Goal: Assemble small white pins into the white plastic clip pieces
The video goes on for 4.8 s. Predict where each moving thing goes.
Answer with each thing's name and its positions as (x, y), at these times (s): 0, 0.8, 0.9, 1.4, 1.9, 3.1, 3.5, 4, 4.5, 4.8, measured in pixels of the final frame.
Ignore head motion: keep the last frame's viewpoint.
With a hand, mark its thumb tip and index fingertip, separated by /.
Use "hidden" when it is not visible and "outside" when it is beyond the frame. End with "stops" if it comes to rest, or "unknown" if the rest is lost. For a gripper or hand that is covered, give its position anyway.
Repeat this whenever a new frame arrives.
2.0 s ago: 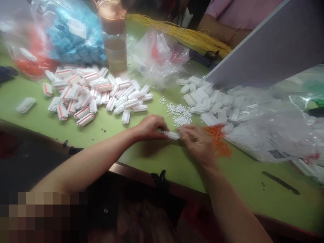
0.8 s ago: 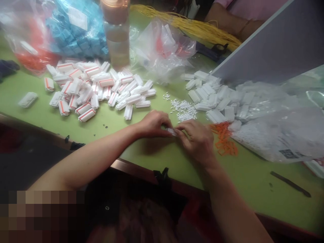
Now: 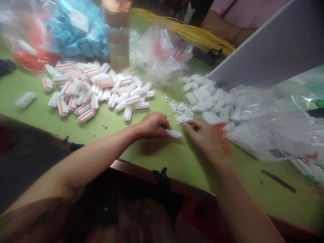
white plastic clip piece: (174, 134) (169, 132) (169, 132) (168, 132) (167, 131) (173, 134) stops
right hand: (183, 123)/(182, 126) (174, 130)/(173, 132) (172, 130)/(172, 131) (174, 135)/(170, 133) (171, 137)/(168, 131) (194, 126)/(192, 127) (186, 134)/(183, 134) (183, 134)/(178, 134) (181, 136)/(177, 134) (187, 136)/(180, 133)

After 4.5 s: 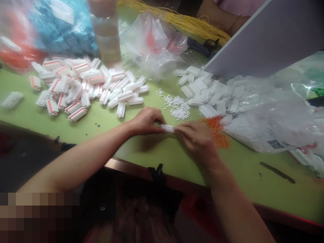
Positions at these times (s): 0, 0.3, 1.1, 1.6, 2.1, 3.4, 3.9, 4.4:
right hand: (176, 131)/(172, 129) (182, 131)/(175, 128) (181, 125)/(180, 126) (177, 126)/(177, 130) (180, 132)/(175, 129) (175, 129)/(173, 129) (176, 132)/(173, 131) (176, 133)/(170, 128)

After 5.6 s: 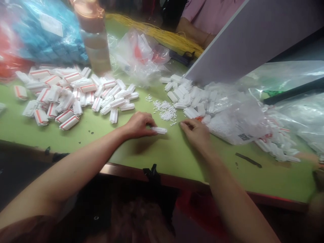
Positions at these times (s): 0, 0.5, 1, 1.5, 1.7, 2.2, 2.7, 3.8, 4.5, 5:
right hand: (181, 124)/(179, 125) (172, 126)/(172, 128) (163, 129)/(164, 130) (176, 128)/(172, 127) (177, 127)/(176, 127) (173, 131)/(171, 132) (172, 129)/(173, 132) (168, 133)/(164, 129) (176, 127)/(175, 128) (177, 129)/(178, 131)

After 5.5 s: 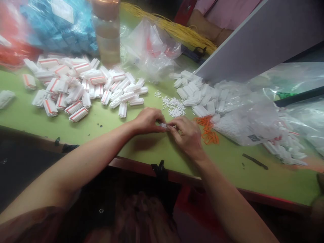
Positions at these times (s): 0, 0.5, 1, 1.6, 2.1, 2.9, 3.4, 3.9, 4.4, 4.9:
right hand: (168, 125)/(168, 127) (165, 128)/(162, 126) (184, 124)/(184, 126) (181, 123)/(180, 125) (180, 125)/(179, 127) (166, 125)/(165, 125) (187, 121)/(184, 118) (183, 120)/(183, 121) (169, 125)/(169, 127) (167, 131)/(164, 127)

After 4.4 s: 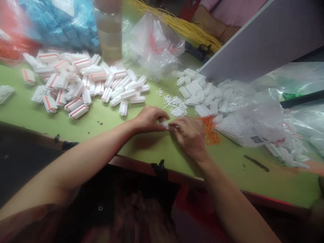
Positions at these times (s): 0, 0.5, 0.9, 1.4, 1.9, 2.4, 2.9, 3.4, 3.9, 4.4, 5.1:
right hand: (170, 124)/(170, 126) (168, 130)/(165, 127) (187, 119)/(187, 118) (181, 126)/(179, 129) (178, 127)/(177, 128) (175, 131)/(173, 127) (180, 116)/(181, 118) (191, 125)/(188, 126) (184, 125)/(184, 127) (176, 126)/(174, 128) (178, 134)/(173, 126)

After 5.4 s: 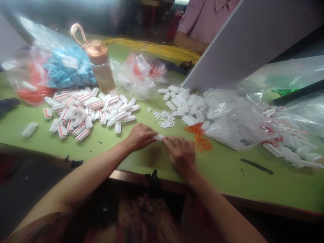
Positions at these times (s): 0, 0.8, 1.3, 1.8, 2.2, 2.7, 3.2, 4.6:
white plastic clip piece: (159, 138) (156, 137) (145, 118) (138, 103) hidden hidden hidden hidden
white plastic clip piece: hidden hidden hidden hidden hidden (182, 95) (176, 122) (164, 130)
left hand: (158, 139)/(157, 134) (155, 139)/(156, 134) (142, 121)/(140, 119) (142, 103)/(143, 102) (183, 93)/(179, 86) (185, 97)/(184, 92) (174, 124)/(175, 121) (162, 127)/(164, 116)
right hand: (167, 144)/(162, 138) (163, 143)/(159, 136) (168, 136)/(164, 127) (166, 133)/(162, 128) (167, 132)/(162, 129) (165, 132)/(161, 130) (164, 135)/(163, 139) (170, 137)/(169, 125)

